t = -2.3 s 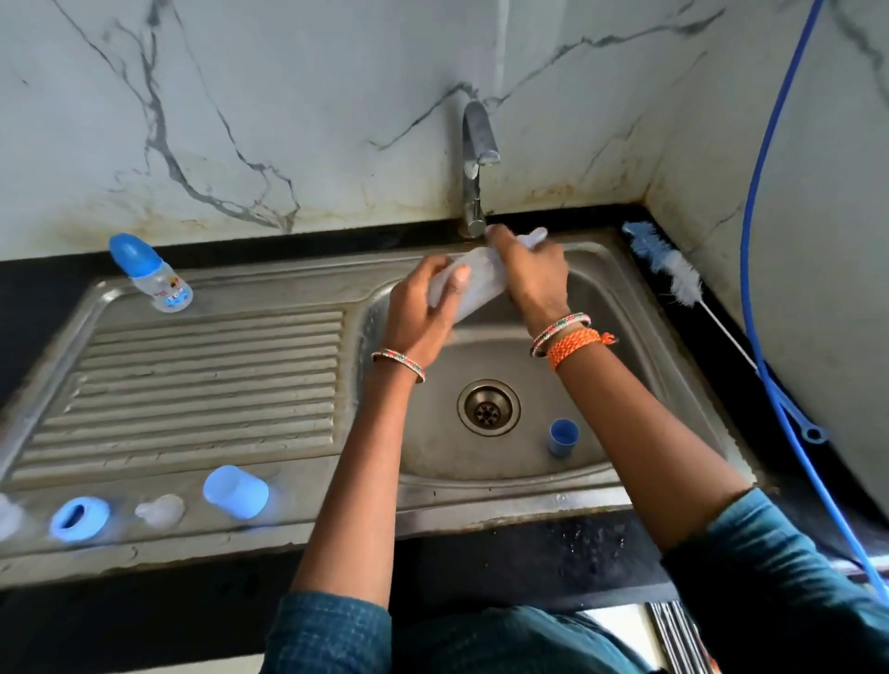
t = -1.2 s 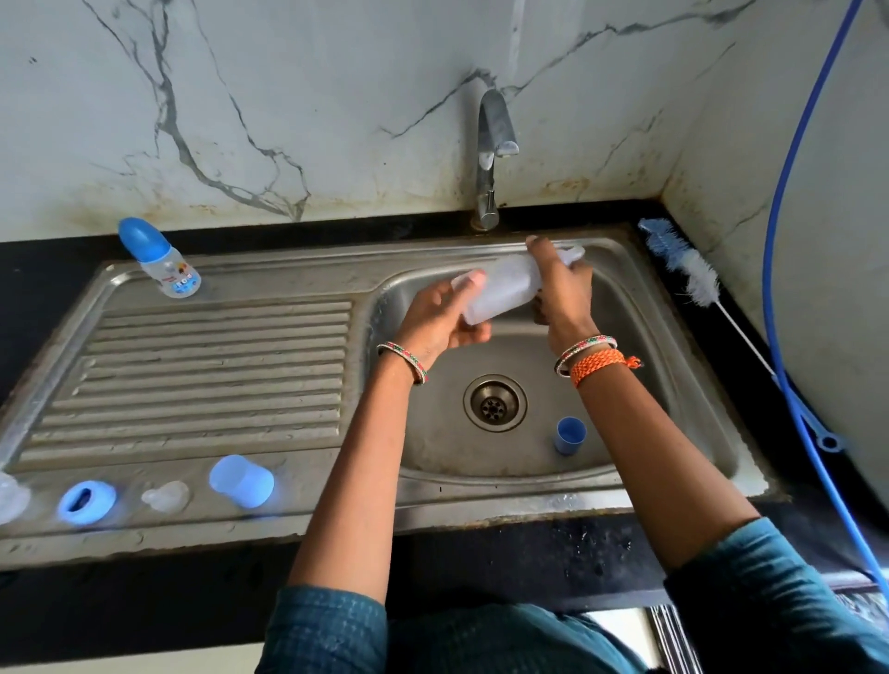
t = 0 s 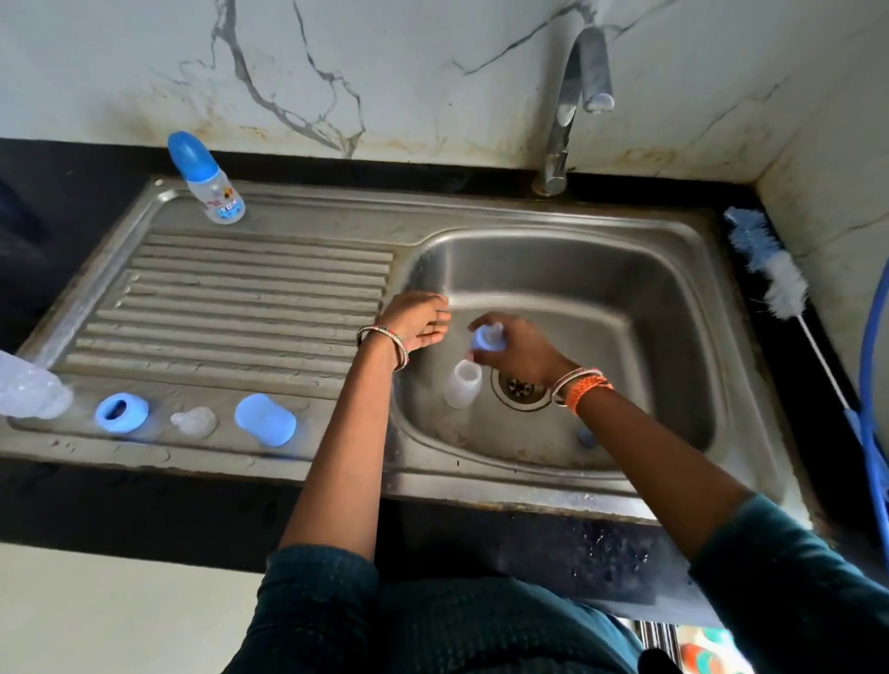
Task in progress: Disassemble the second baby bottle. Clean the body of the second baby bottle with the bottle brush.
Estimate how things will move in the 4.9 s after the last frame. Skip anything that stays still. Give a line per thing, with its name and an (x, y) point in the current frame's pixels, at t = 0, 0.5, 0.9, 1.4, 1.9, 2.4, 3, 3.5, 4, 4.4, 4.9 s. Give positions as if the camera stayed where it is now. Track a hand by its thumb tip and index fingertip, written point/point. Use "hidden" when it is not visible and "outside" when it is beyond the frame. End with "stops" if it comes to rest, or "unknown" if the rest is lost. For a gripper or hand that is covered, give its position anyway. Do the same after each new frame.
translucent baby bottle body: (463, 384) (463, 384) (463, 384) (463, 384) (463, 384) (463, 384) (463, 384) (463, 384) (463, 384) (463, 384) (495, 334)
blue screw ring cap: (488, 339) (508, 247) (525, 218) (523, 218) (517, 215) (542, 231) (544, 266) (520, 317) (514, 331) stops
clear silicone nipple: (495, 332) (511, 241) (530, 213) (528, 221) hidden hidden (523, 265) (475, 296) (474, 329) stops
left hand: (447, 302)/(453, 302) (486, 237)/(495, 247) (525, 211)/(521, 220) (520, 220)/(522, 218) (514, 218)/(514, 218) (536, 248)/(532, 233) (512, 261)/(523, 251) (484, 304)/(480, 297) (477, 337)/(473, 330) (456, 303)/(468, 294) (462, 306)/(453, 304)
right hand: (469, 357)/(473, 331) (536, 238)/(506, 230) (532, 212)/(519, 200) (522, 223)/(515, 208) (520, 229)/(518, 212) (540, 235)/(545, 233) (528, 265)/(523, 257) (523, 317)/(536, 308) (525, 330)/(526, 320) (494, 348)/(484, 334) (500, 337)/(507, 314)

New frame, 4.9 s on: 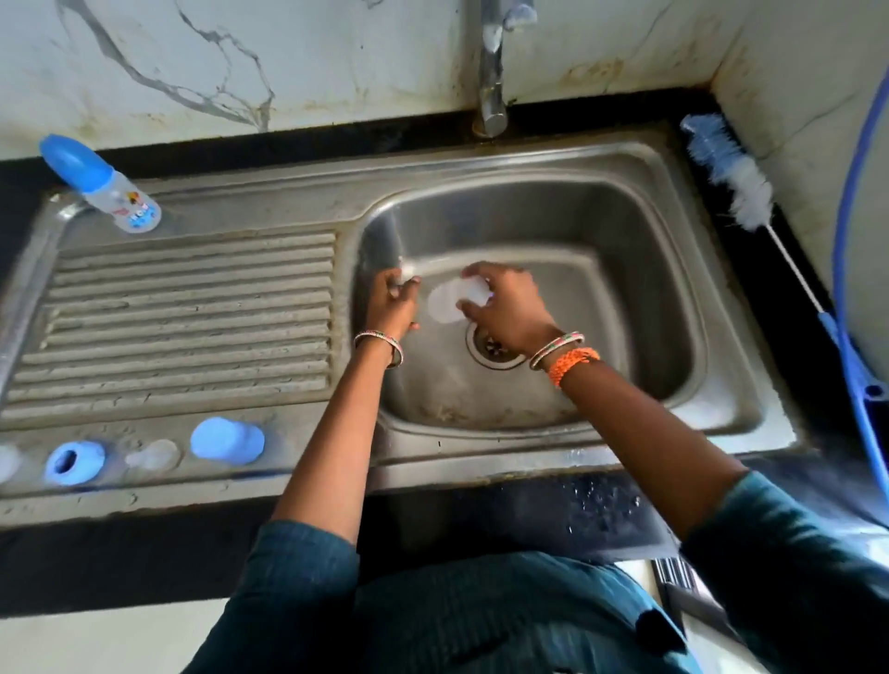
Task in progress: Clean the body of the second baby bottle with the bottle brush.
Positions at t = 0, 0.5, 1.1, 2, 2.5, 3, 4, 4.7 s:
translucent baby bottle body: (457, 299) (607, 218) (470, 227) (322, 200) (317, 217) (307, 232) (295, 249) (293, 248)
blue and white bottle brush: (782, 250) (772, 238) (602, 207) (521, 196) (476, 262) (480, 210) (468, 247) (465, 238)
left hand: (416, 276)/(408, 275) (606, 207)/(605, 224) (463, 212)/(477, 226) (320, 186)/(308, 189) (312, 210)/(305, 211) (302, 224)/(301, 232) (273, 230)/(296, 233) (274, 235)/(298, 236)
right hand: (461, 302)/(465, 276) (775, 255)/(788, 241) (632, 227)/(618, 213) (559, 200)/(545, 208) (487, 266)/(513, 277) (601, 211)/(567, 192) (563, 265)/(583, 259) (565, 229)/(579, 256)

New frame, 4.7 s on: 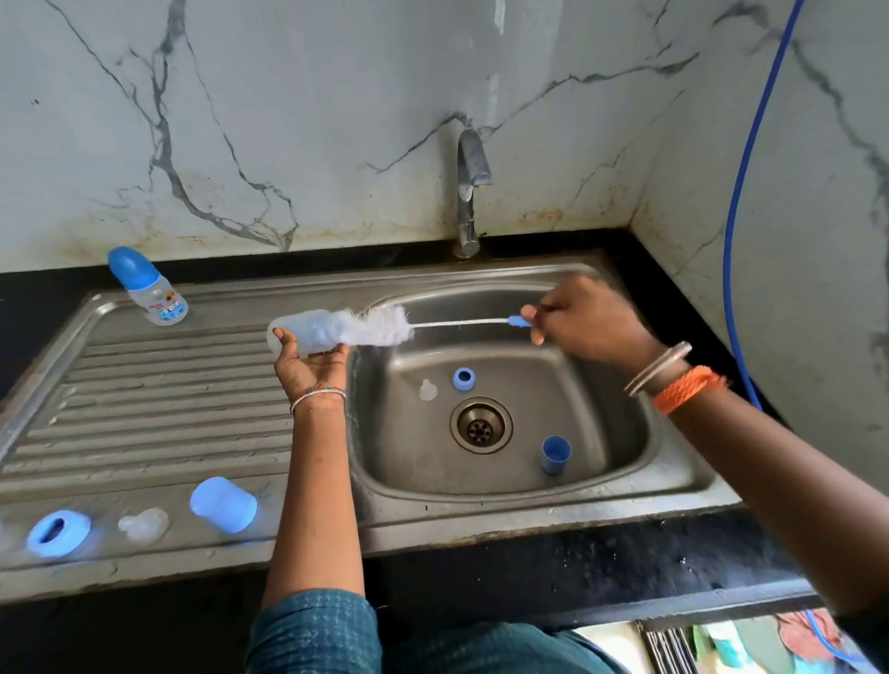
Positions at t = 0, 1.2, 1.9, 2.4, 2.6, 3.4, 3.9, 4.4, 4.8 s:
translucent baby bottle body: (307, 332) (316, 326) (320, 330) (322, 339) (324, 343) (325, 356) (327, 356) (332, 351) (329, 346)
blue and white bottle brush: (450, 322) (456, 348) (468, 340) (463, 352) (452, 379) (463, 358) (462, 365) (460, 375) (465, 367)
left hand: (295, 319)/(314, 320) (313, 315)/(334, 306) (316, 312)/(341, 314) (288, 321)/(323, 318) (306, 322)/(325, 323) (297, 330)/(327, 329) (302, 333)/(329, 335) (308, 328)/(330, 331) (310, 324)/(331, 326)
right hand: (526, 311)/(538, 331) (529, 349)/(538, 340) (554, 343)/(553, 342) (555, 362)/(537, 349) (531, 397)/(516, 416) (547, 361)/(534, 352) (534, 364)/(528, 370) (539, 386)/(525, 397) (539, 381)/(530, 387)

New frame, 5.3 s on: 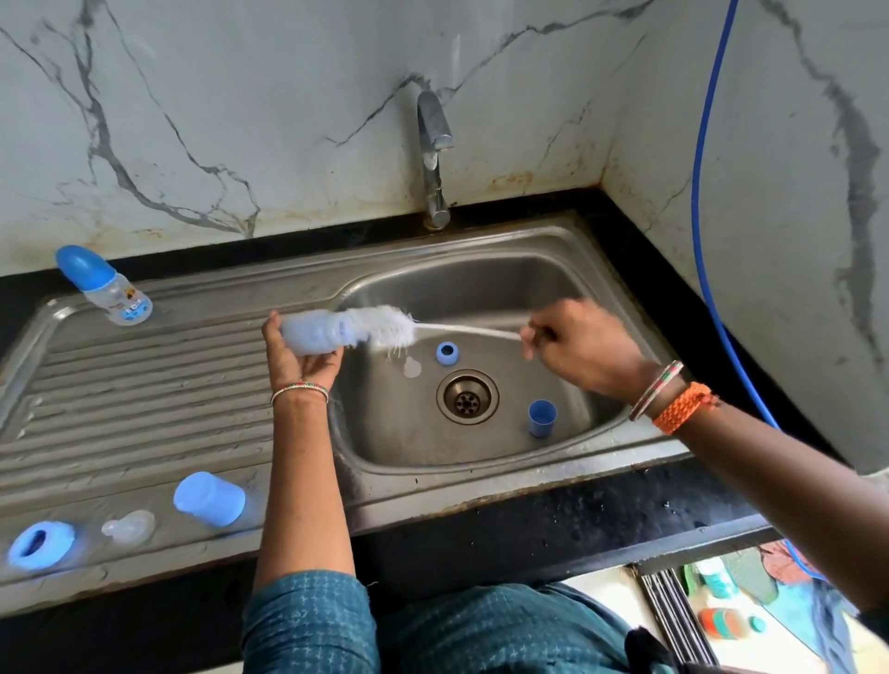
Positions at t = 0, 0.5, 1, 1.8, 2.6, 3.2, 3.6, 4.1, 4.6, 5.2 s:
translucent baby bottle body: (317, 331) (317, 323) (311, 332) (330, 328) (315, 324) (313, 311) (256, 329) (329, 283) (334, 294) (362, 340)
blue and white bottle brush: (451, 328) (459, 333) (452, 354) (458, 317) (455, 330) (455, 348) (519, 349) (423, 301) (427, 321) (492, 334)
left hand: (287, 307)/(310, 316) (284, 288)/(310, 295) (276, 310)/(295, 312) (297, 295)/(329, 305) (293, 295)/(319, 302) (285, 292)/(314, 294) (237, 315)/(258, 317) (340, 276)/(315, 277) (337, 281)/(345, 284) (358, 315)/(369, 336)
right hand: (525, 332)/(523, 353) (527, 337)/(536, 368) (521, 358)/(517, 381) (553, 318)/(540, 316) (530, 325)/(537, 316) (518, 353)/(530, 381) (580, 370)/(580, 396) (468, 344)/(445, 316) (478, 370)/(452, 345) (533, 374)/(515, 351)

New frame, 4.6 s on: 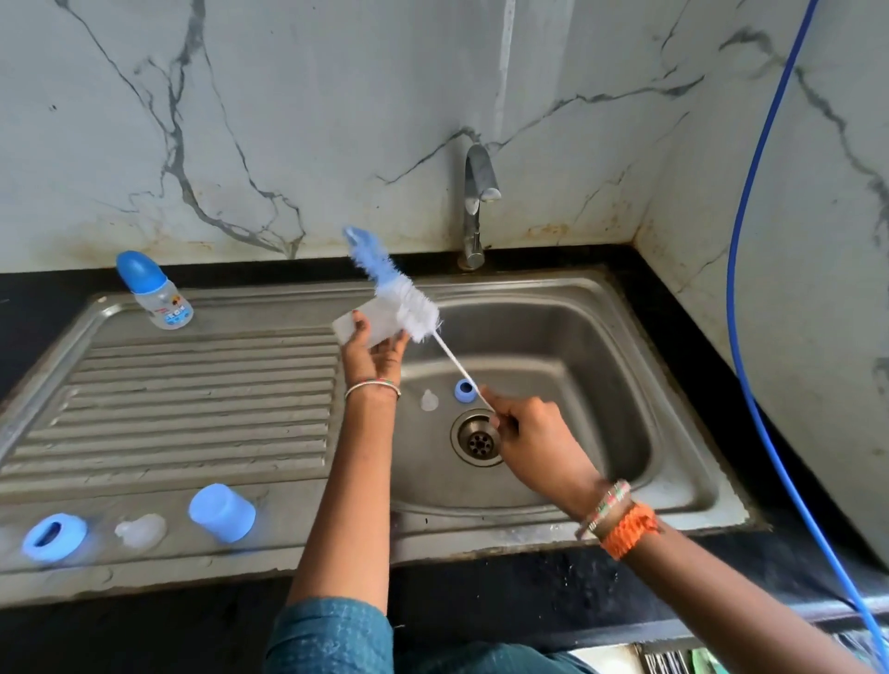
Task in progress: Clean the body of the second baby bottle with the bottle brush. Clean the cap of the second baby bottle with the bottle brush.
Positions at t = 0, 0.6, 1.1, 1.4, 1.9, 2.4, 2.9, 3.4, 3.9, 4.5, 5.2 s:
translucent baby bottle body: (368, 324) (387, 370) (386, 409) (395, 414) (403, 420) stops
blue screw ring cap: (465, 391) (465, 391) (465, 391) (465, 391) (448, 361) (427, 324) (350, 309) (357, 305) (357, 317) (364, 320) (338, 307)
blue and white bottle brush: (456, 361) (517, 379) (492, 349) (493, 347) (506, 326) (481, 312) (512, 326) (515, 312) (504, 318) (498, 353) (474, 328)
left hand: (372, 312)/(379, 315) (387, 345)/(395, 366) (405, 409)/(407, 407) (404, 419)/(401, 416) (469, 387)/(478, 382) (417, 312)/(424, 311) (333, 291)/(358, 299) (350, 289)/(365, 306) (352, 301)/(360, 320) (352, 312)/(366, 317) (326, 300)/(344, 306)
right hand: (501, 416)/(477, 388) (555, 426)/(538, 400) (531, 384)/(516, 364) (531, 380)/(519, 362) (545, 356)/(542, 348) (534, 328)/(528, 323) (591, 347)/(579, 334) (618, 316)/(593, 306) (601, 309)/(569, 312) (569, 355)/(560, 369) (554, 344)/(561, 339)

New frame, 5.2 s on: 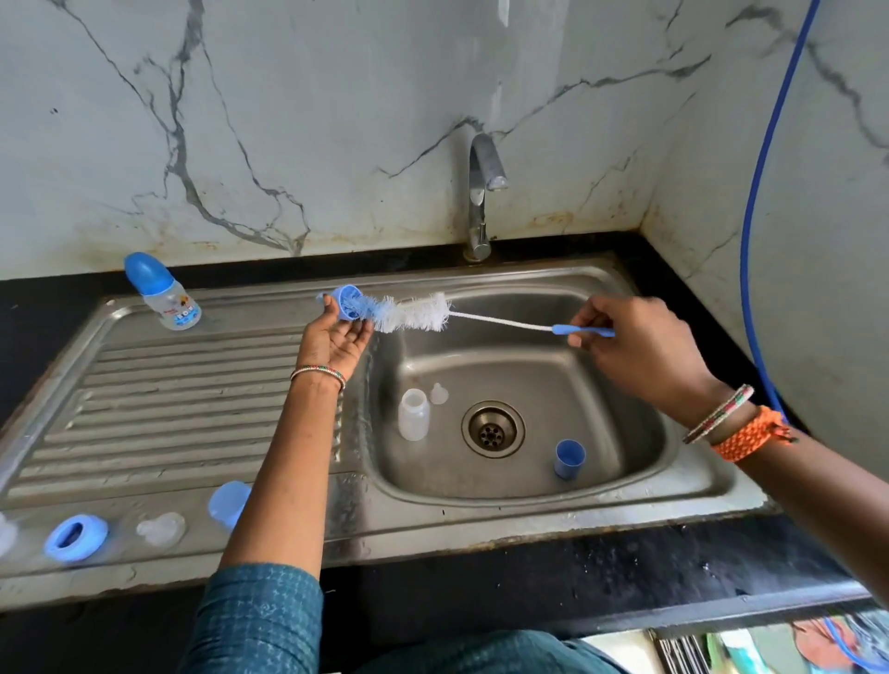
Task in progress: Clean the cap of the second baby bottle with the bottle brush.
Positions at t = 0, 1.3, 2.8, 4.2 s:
blue screw ring cap: (347, 302) (329, 316) (358, 342) (347, 317)
blue and white bottle brush: (486, 318) (467, 355) (479, 340) (484, 358)
left hand: (335, 296)/(353, 301) (324, 295)/(339, 289) (345, 319)/(368, 330) (339, 299)/(368, 297)
right hand: (568, 332)/(574, 327) (546, 358)/(542, 386) (572, 362)/(557, 351) (551, 356)/(566, 399)

